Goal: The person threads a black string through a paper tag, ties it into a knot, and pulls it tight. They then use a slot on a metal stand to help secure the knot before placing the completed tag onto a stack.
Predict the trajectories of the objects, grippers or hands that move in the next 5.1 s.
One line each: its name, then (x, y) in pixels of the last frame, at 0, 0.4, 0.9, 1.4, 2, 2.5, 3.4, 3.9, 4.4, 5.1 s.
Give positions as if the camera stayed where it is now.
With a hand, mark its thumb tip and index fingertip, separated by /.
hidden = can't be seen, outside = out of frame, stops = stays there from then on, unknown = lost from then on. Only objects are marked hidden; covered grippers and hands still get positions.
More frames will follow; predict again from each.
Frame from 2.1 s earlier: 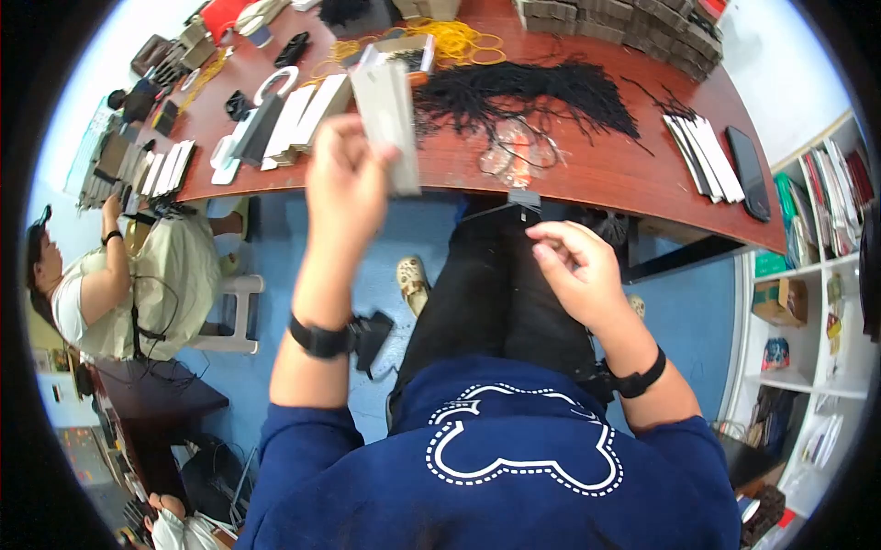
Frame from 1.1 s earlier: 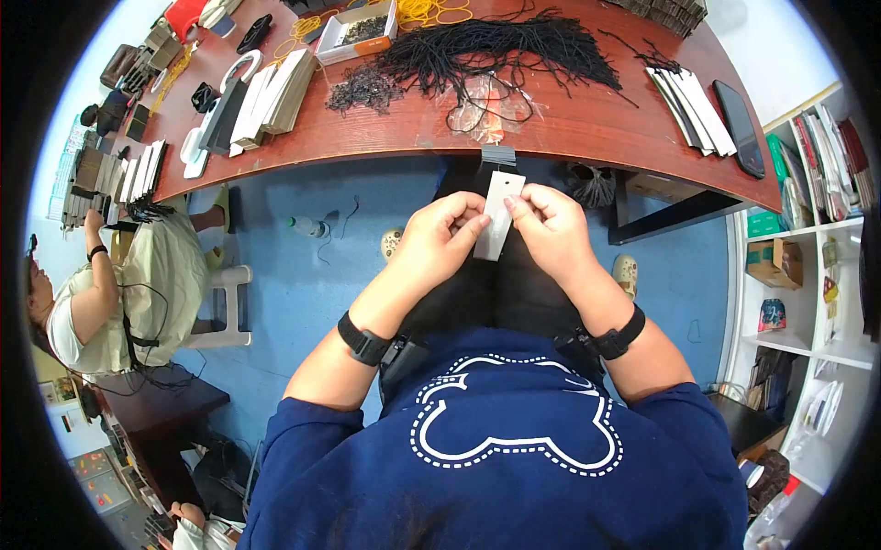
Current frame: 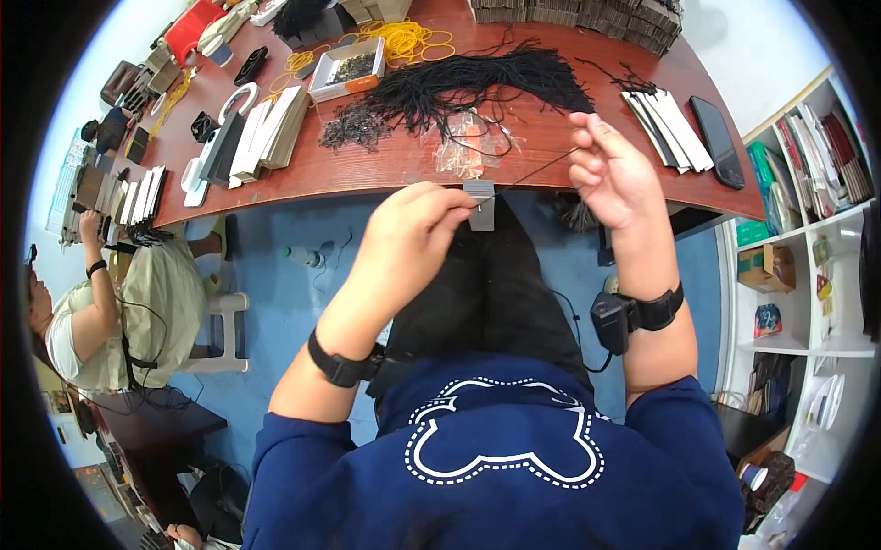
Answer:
black string: (530, 175) (501, 189) (482, 250) (487, 247) (473, 245) (467, 252) (476, 251) (473, 254) (486, 228) (492, 219)
small black safety pin: hidden hidden hidden hidden hidden hidden hidden (339, 142) (401, 177) (487, 223)
left hand: (463, 214)/(466, 203) (384, 216)/(388, 210) (465, 260)/(474, 220) (456, 252)/(461, 239) (454, 239)/(460, 212) (457, 252)/(453, 248) (337, 141)/(323, 146) (338, 143)/(323, 148) (393, 175)/(395, 168) (480, 229)/(457, 241)
right hand: (596, 118)/(574, 119) (626, 135)/(606, 137) (506, 266)/(501, 287) (508, 259)/(500, 269) (483, 249)/(480, 252) (470, 258)/(467, 258) (481, 252)/(484, 254) (479, 255)/(482, 257) (493, 231)/(493, 231) (499, 225)/(504, 226)

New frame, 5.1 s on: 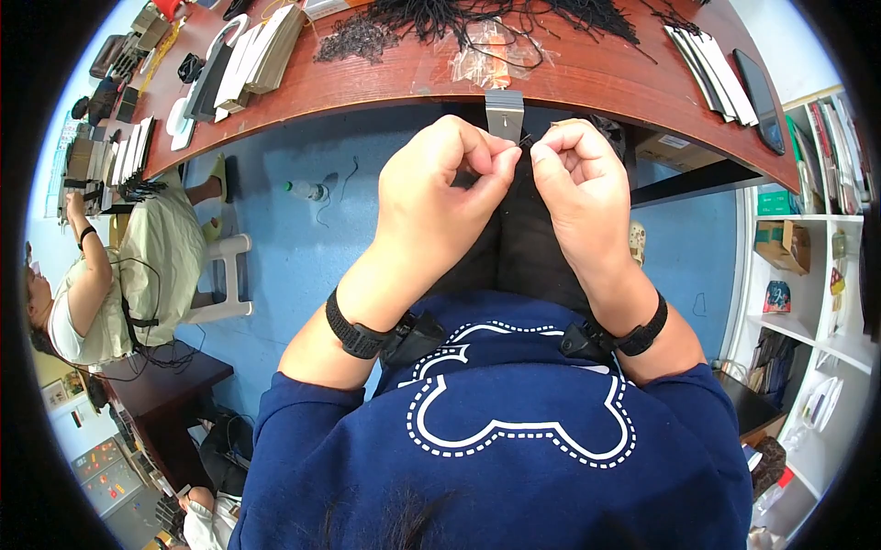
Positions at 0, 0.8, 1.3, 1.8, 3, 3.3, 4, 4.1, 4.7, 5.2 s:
black string: (526, 142) (517, 157) (504, 138) (503, 183) (496, 186) (495, 187) (523, 177) (524, 178) (499, 183) (496, 179)
left hand: (509, 153)/(480, 165) (502, 156)/(502, 151) (507, 149)/(506, 139) (492, 177)/(494, 177) (492, 191)/(490, 191) (493, 189)/(495, 190) (494, 184)/(486, 178) (497, 184)/(489, 180) (489, 186)/(484, 168) (467, 168)/(462, 165)
right hand: (533, 150)/(539, 151) (525, 163)/(520, 156) (524, 148)/(509, 151) (522, 176)/(527, 171) (519, 196)/(520, 188) (519, 198)/(512, 184) (514, 188)/(523, 177) (513, 185)/(522, 175) (503, 193)/(503, 183) (519, 185)/(515, 175)

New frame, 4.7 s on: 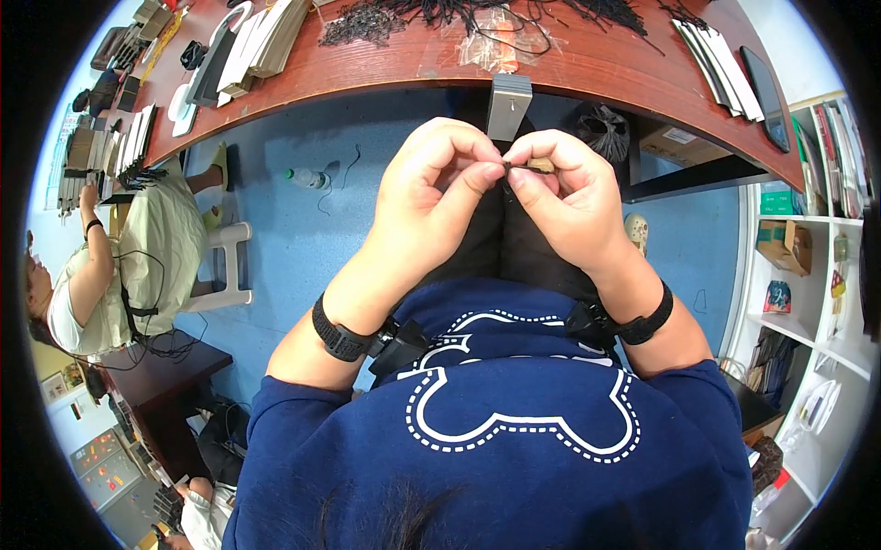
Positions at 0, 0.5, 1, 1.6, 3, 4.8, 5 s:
black string: (507, 165) (504, 161) (505, 177) (502, 166) (517, 111) (519, 123) (518, 124)
left hand: (496, 168)/(492, 150) (475, 149)/(470, 146) (495, 176)/(491, 168) (506, 186)/(502, 146) (493, 198)/(495, 191) (490, 136)/(493, 100) (489, 128)/(492, 103)
right hand: (511, 176)/(511, 165) (527, 169)/(523, 158) (514, 186)/(514, 179) (514, 166)/(505, 166) (528, 123)/(517, 120) (528, 136)/(530, 104) unknown

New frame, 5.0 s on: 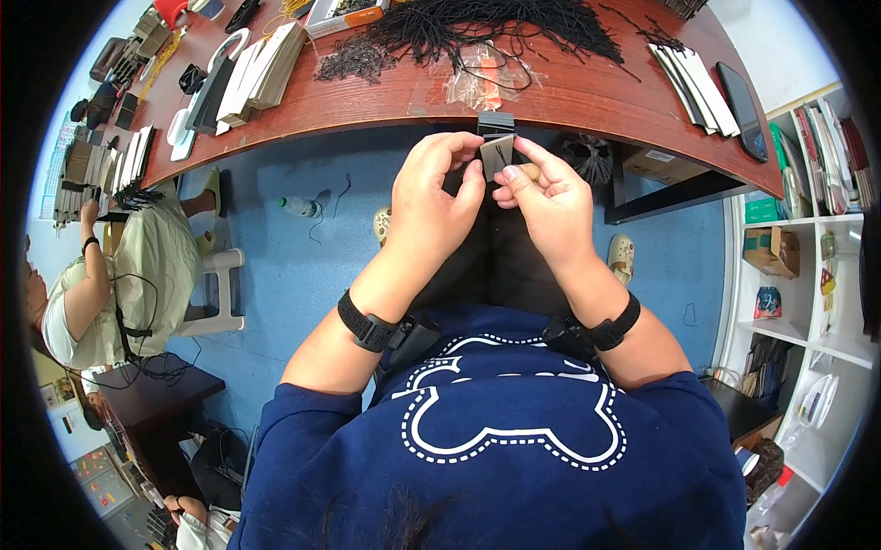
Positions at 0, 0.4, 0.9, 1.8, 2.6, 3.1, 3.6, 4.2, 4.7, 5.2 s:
white paper tag: (498, 157) (496, 153) (498, 155) hidden hidden hidden (710, 68) (730, 80) hidden hidden
black string: (501, 158) (500, 159) (502, 161) (516, 156) (506, 242) (475, 226) (674, 26) (680, 26) hidden hidden
white paper tag: hidden hidden hidden hidden hidden hidden (252, 51) (358, 98) (488, 168) (493, 150)
left hand: (474, 163)/(477, 140) (480, 161)/(475, 146) (487, 151)/(482, 138) (503, 156)/(504, 160) (489, 245)/(500, 232) (439, 177)/(444, 183) (273, 42)/(267, 34) (353, 110)/(349, 107) (488, 163)/(490, 167) (464, 170)/(460, 152)

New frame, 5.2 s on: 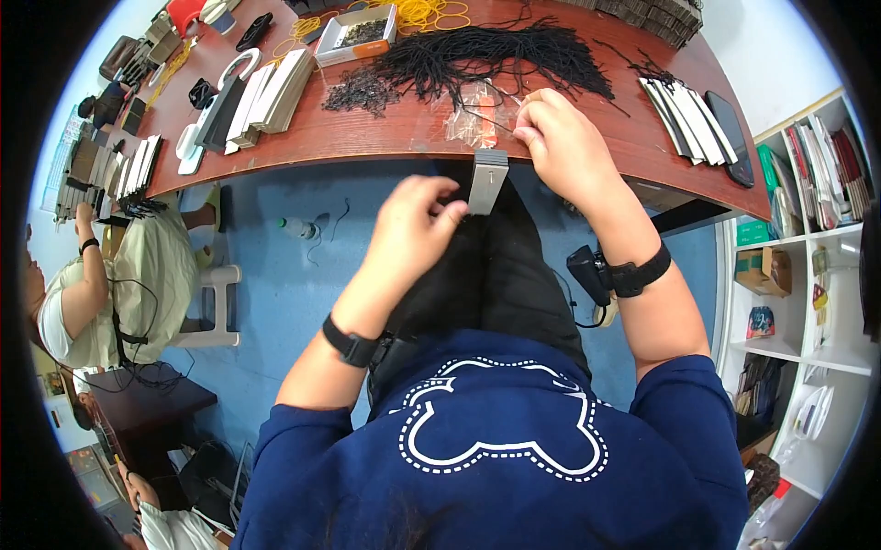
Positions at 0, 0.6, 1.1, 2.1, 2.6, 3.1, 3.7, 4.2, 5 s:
black string: (493, 118) (497, 117) (528, 181) (489, 217) (495, 223) (495, 219) (508, 217) (494, 238) (491, 222)
small black safety pin: hidden hidden hidden hidden hidden (396, 100) (451, 149) (492, 236) (491, 224)
left hand: (462, 204)/(458, 187) (363, 101)/(387, 96) (391, 187)/(402, 176) (483, 223)/(486, 217) (370, 111)/(368, 104) (384, 100)/(383, 94) (435, 145)/(438, 134) (479, 239)/(485, 230) (483, 218)/(467, 210)
right hand: (525, 127)/(529, 121) (603, 142)/(600, 137) (679, 183)/(670, 204) (495, 221)/(481, 231) (505, 229)/(502, 234) (506, 222)/(501, 227) (516, 220)/(511, 227) (503, 236)/(498, 247) (501, 229)/(501, 229)

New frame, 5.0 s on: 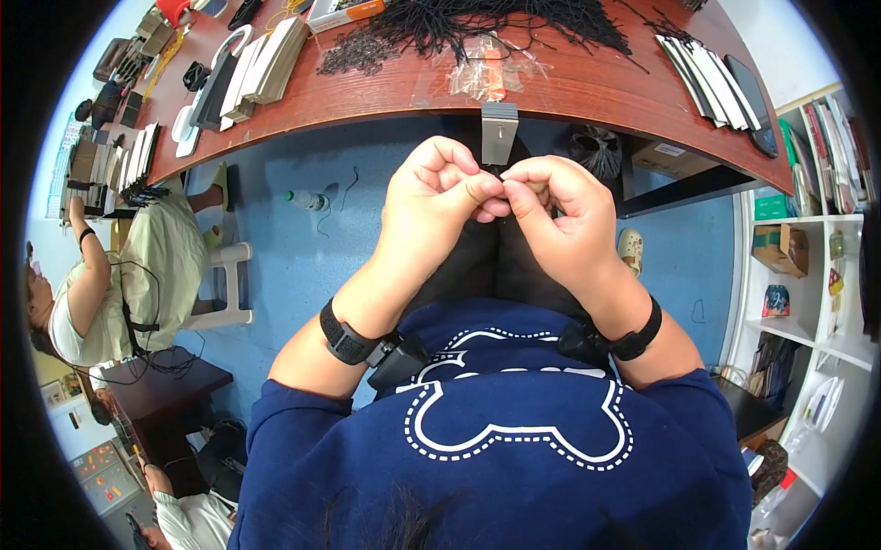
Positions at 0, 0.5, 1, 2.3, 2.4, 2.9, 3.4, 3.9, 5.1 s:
black string: (500, 179) (509, 181) (501, 174) (496, 168) (491, 164) (494, 202) (486, 220) (488, 200) (514, 187)
left hand: (491, 174)/(473, 166) (492, 188)/(494, 177) (491, 181)/(485, 179) (497, 179)/(499, 158) (493, 173)/(496, 162) (496, 206)/(495, 205) (490, 225)/(487, 224) (484, 212)/(480, 209) (485, 199)/(478, 193)
right hand: (511, 185)/(511, 185) (517, 188)/(524, 187) (510, 186)/(514, 187) (509, 182)/(502, 178) (505, 187)/(497, 185) (507, 189)/(511, 183) (497, 218)/(491, 214) (505, 205)/(508, 197) (502, 196)/(511, 195)

